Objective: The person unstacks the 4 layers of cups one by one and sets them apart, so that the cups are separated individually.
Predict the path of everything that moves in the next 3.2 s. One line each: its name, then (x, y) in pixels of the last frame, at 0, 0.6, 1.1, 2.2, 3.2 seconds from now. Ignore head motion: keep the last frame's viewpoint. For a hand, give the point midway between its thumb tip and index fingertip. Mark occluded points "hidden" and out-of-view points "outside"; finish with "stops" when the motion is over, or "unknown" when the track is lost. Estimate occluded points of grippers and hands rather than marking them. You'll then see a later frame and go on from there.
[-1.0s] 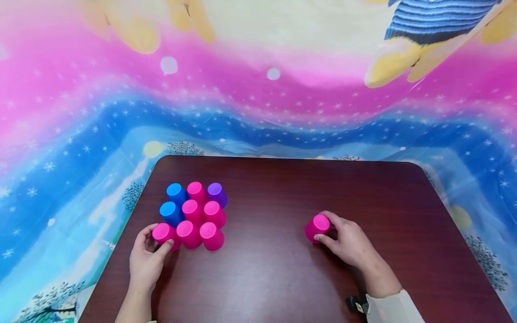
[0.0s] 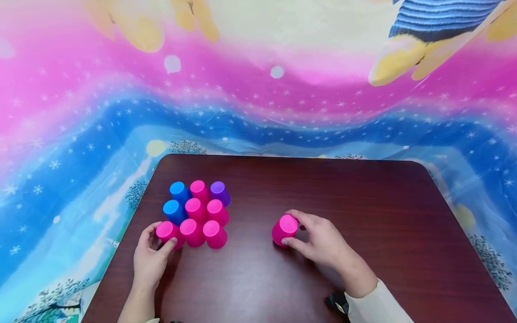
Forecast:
pink plastic cup: (285, 230) (251, 240) (219, 253) (184, 254) hidden
right hand: (289, 229) (251, 242) (216, 254) (182, 256) unknown

